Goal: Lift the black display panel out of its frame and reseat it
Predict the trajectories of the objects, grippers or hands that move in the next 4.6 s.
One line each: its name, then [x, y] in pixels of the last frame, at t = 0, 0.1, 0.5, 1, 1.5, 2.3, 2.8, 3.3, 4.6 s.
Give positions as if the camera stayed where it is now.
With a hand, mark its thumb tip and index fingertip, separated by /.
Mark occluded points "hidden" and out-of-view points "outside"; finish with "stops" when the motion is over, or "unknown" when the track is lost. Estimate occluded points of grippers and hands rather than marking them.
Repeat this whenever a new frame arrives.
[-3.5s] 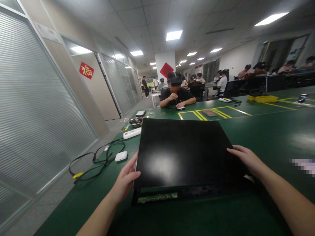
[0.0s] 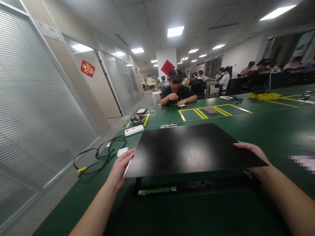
black display panel: [188, 149] [188, 151] [180, 153] [180, 153] [180, 156] [180, 156] [183, 157] stops
left hand: [136, 155]/[137, 151] [136, 155]/[136, 151] [133, 155]/[133, 150] [137, 157]/[138, 153] [137, 158]/[137, 154] [139, 159]/[140, 155] [145, 161]/[145, 158] [145, 160]/[146, 158] [146, 164]/[147, 160]

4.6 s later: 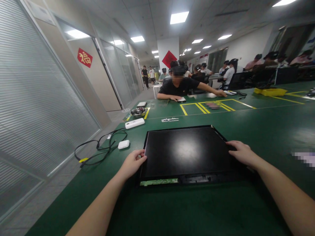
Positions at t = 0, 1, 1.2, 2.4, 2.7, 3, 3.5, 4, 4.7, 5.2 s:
left hand: [147, 156]/[147, 153] [142, 179]/[145, 172] [140, 179]/[145, 173] [140, 178]/[147, 171] [140, 178]/[148, 168] [140, 179]/[149, 168] [141, 178]/[146, 167] [142, 159]/[142, 151] unknown
right hand: [229, 152]/[224, 144] [230, 150]/[225, 144] [231, 150]/[225, 144] [232, 150]/[225, 145] [236, 152]/[226, 144] [236, 151]/[226, 144] [236, 151]/[226, 144] [232, 148]/[226, 144] stops

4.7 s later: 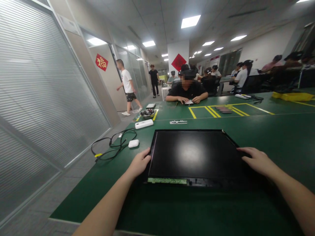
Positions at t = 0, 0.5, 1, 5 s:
black display panel: [196, 153] [195, 153] [195, 152] [273, 137]
right hand: [244, 155]/[237, 150] [243, 154]/[237, 150] [242, 154]/[236, 150] [282, 152]/[295, 152]

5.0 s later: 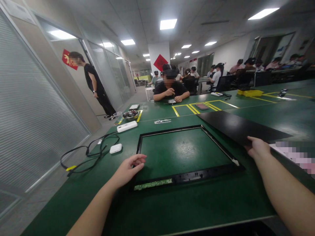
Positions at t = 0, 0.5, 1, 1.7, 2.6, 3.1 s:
black display panel: [239, 127] [234, 124] [194, 130] [173, 139] [178, 144] [178, 148]
left hand: [144, 164]/[147, 158] [145, 163]/[147, 158] [129, 147]/[134, 145] [132, 151]/[127, 140] [140, 156]/[135, 147] [138, 156]/[136, 149]
right hand: [245, 138]/[253, 137] [240, 132]/[248, 132] [230, 134]/[230, 132] [214, 139]/[212, 129] [215, 142]/[214, 132] [214, 143]/[212, 137]

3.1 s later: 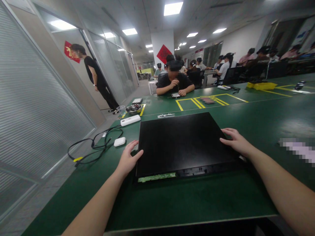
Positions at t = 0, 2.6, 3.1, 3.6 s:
smartphone with lit screen: [300, 150] outside outside outside
left hand: [142, 150]/[140, 142] [143, 151]/[146, 146] stops
right hand: [219, 139]/[218, 132] [313, 164]/outside unknown

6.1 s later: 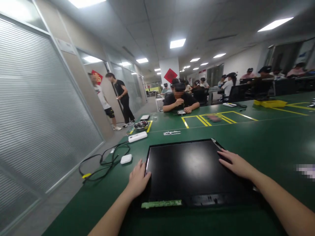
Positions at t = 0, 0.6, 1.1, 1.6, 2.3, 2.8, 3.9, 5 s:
black display panel: [188, 167] [188, 167] [188, 167] [188, 167] [187, 165] [187, 165] [186, 163] [234, 130]
left hand: [147, 172]/[144, 163] [146, 167]/[145, 163] [149, 166]/[146, 159] [147, 166]/[147, 160] [146, 159]/[144, 154] [151, 163]/[150, 157] [151, 165]/[148, 155] [151, 169]/[150, 162]
right hand: [219, 160]/[216, 153] [225, 161]/[221, 156] [229, 158]/[222, 155] [227, 158]/[222, 154] [227, 159]/[222, 154] [227, 159]/[222, 154] [225, 155]/[224, 157] [250, 144]/[262, 135]

